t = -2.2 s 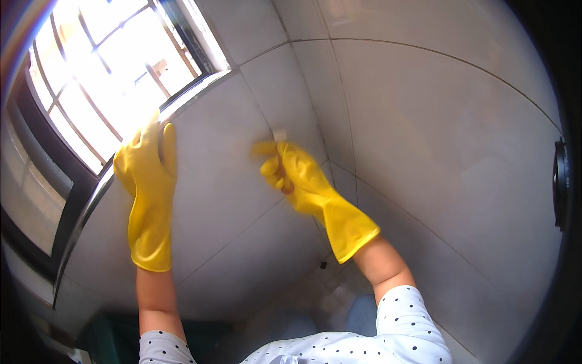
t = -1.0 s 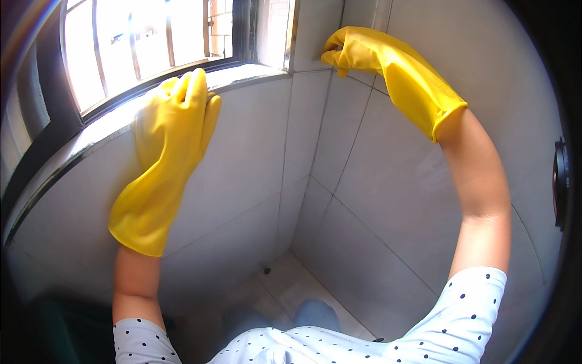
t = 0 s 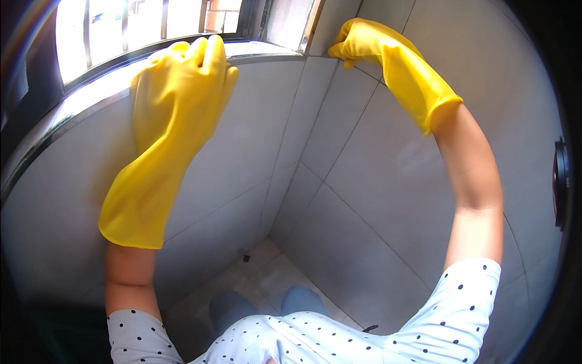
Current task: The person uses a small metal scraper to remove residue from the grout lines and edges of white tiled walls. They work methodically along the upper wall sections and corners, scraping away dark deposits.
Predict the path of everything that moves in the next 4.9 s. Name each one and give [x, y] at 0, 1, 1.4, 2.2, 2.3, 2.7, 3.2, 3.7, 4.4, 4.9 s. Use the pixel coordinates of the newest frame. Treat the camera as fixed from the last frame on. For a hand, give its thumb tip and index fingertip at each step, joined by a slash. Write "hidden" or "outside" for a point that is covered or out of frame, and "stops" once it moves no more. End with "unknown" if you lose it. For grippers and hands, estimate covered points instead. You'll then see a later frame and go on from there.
small metal scraper with reddish-brown handle: [326, 55] [341, 53] [345, 55] [344, 48] [347, 55] [349, 54] [330, 52] [324, 41] [314, 23] [290, 39]
right hand: [334, 50]/[342, 44] [349, 55]/[349, 50] [363, 50]/[364, 52] [358, 48]/[360, 48] [359, 47]/[361, 48] [367, 56]/[364, 51] [356, 53]/[345, 52] [359, 57]/[348, 56] [324, 22]/[311, 17] [290, 34]/[286, 26]

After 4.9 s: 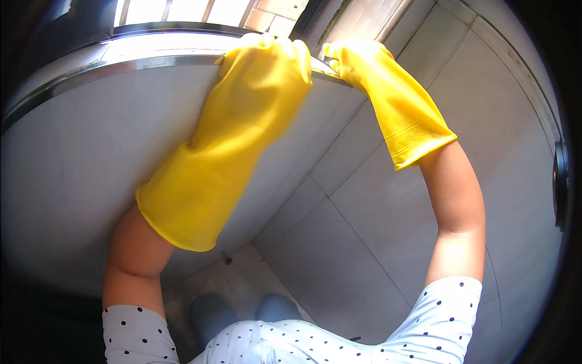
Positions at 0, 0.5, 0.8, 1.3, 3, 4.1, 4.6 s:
small metal scraper with reddish-brown handle: [327, 59] [313, 56] [321, 54] [376, 79] [295, 199] [286, 178] [285, 178]
left hand: [282, 74]/[276, 55] [281, 70]/[278, 46] [289, 67]/[289, 39] [286, 69]/[285, 44] [331, 67]/[321, 48] [328, 64]/[320, 31] [317, 64]/[309, 23]
right hand: [330, 55]/[327, 46] [325, 54]/[320, 47] [330, 52]/[322, 43] [380, 83]/[376, 77] [299, 194]/[283, 190] [284, 181]/[286, 178] [278, 181]/[278, 179]

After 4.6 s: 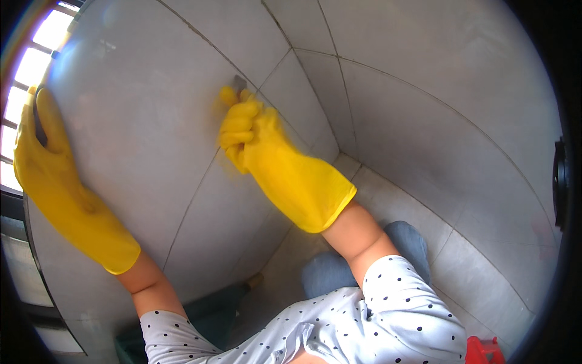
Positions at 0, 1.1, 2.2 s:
small metal scraper with reddish-brown handle: [239, 90] [248, 99] [248, 178]
right hand: [237, 99]/[225, 101] [253, 88]/[242, 121] [251, 161]/[229, 180]

